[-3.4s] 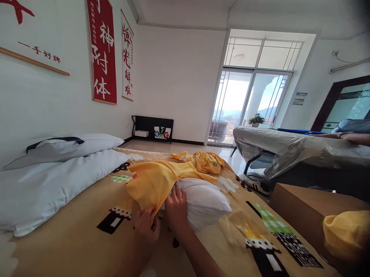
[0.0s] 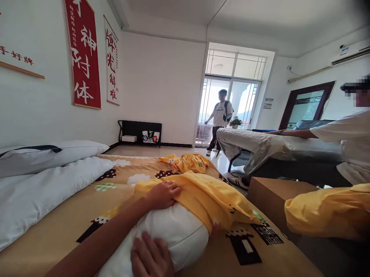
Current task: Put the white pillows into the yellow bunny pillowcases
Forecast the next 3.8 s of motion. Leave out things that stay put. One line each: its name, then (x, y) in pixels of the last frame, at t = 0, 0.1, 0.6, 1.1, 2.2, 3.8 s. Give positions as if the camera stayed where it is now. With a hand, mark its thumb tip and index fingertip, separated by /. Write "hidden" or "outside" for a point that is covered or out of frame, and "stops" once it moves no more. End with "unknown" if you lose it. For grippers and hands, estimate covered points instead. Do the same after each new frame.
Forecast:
white pillow: (163, 237) (164, 230) (164, 192) (160, 186) (173, 180) (160, 193)
yellow bunny pillowcase: (199, 198) (200, 194) (190, 169) (170, 162) (155, 161) (161, 162)
left hand: (175, 198)/(179, 194) (173, 189)/(174, 187) (150, 171)/(154, 175) (138, 166)/(143, 167) (145, 176)/(149, 181) unknown
right hand: (139, 255)/(134, 252) (157, 248)/(151, 239) (164, 174)/(163, 177) (140, 171)/(138, 167) (151, 184)/(148, 175) (196, 168)/(202, 166)

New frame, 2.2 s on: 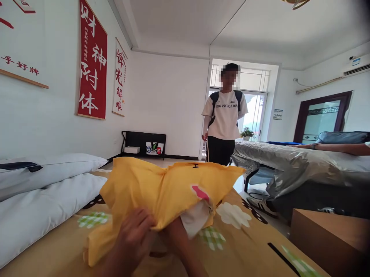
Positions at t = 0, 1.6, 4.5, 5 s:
white pillow: (188, 219) (169, 243) (169, 246) (167, 182)
yellow bunny pillowcase: (162, 192) (170, 188) outside (164, 256)
right hand: (155, 226)/(151, 209) (222, 202)/(230, 197) (237, 240)/(242, 252) (252, 197)/(242, 187)

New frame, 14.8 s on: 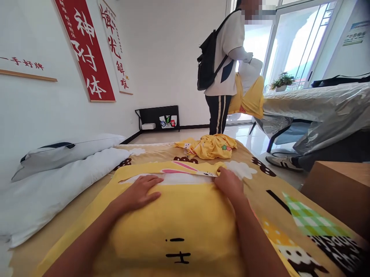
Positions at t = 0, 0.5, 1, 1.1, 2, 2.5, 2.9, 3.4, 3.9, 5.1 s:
white pillow: (175, 180) (182, 185) (180, 186) (168, 183) (147, 176) stops
yellow bunny pillowcase: (171, 219) (172, 224) (167, 220) (164, 220) (176, 212) (177, 210) (183, 212) (183, 213) (178, 212) (187, 213)
left hand: (157, 195)/(163, 183) (168, 197)/(161, 201) unknown
right hand: (220, 179)/(216, 174) (227, 173)/(220, 165) (178, 194)/(180, 195) (184, 188)/(188, 194) (217, 171)/(217, 175) (211, 172)/(211, 175) (211, 165)/(210, 168) (220, 172)/(220, 178) (227, 175)/(222, 175) (214, 180)/(215, 187)

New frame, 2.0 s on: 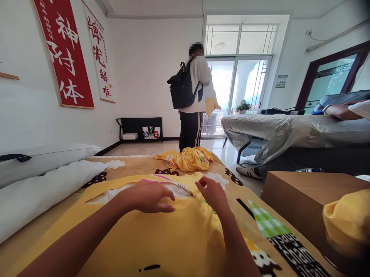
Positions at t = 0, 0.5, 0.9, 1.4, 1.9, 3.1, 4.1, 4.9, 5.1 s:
yellow bunny pillowcase: (156, 231) (157, 229) (163, 230) (163, 232) (158, 231) (167, 231) (165, 234) (157, 230) (153, 231)
left hand: (173, 207)/(172, 202) (188, 201)/(177, 204) (193, 183)/(196, 187) (192, 181)/(191, 188) (197, 197)/(196, 197) (188, 191)/(187, 198) (169, 185)/(163, 193) (138, 187)/(130, 193) (128, 190)/(117, 195)
right hand: (196, 183)/(197, 187) (191, 184)/(191, 188) (191, 177)/(190, 181) (199, 185)/(199, 191) (205, 187)/(200, 187) (193, 193)/(194, 199) (196, 190)/(194, 194) (198, 191)/(198, 196) (198, 192)/(198, 197)

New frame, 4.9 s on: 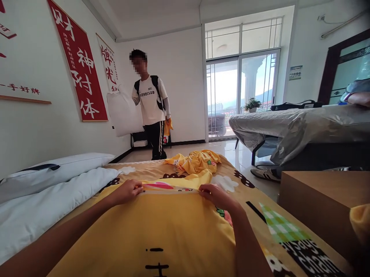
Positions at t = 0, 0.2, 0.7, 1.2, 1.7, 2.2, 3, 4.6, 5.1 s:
yellow bunny pillowcase: (162, 229) (158, 229) (156, 232) (154, 229) (155, 230) (155, 229) (157, 224) hidden (163, 158)
left hand: (144, 189)/(137, 195) (135, 191)/(126, 196) (114, 193)/(104, 200) (103, 195)/(100, 201) (94, 202)/(95, 207) (99, 198)/(97, 204) (112, 208)/(109, 216) unknown
right hand: (201, 192)/(201, 198) (201, 193)/(202, 199) (201, 193)/(203, 200) (199, 193)/(205, 200) (199, 193)/(204, 200) (202, 192)/(203, 199) (181, 194)/(184, 192) unknown

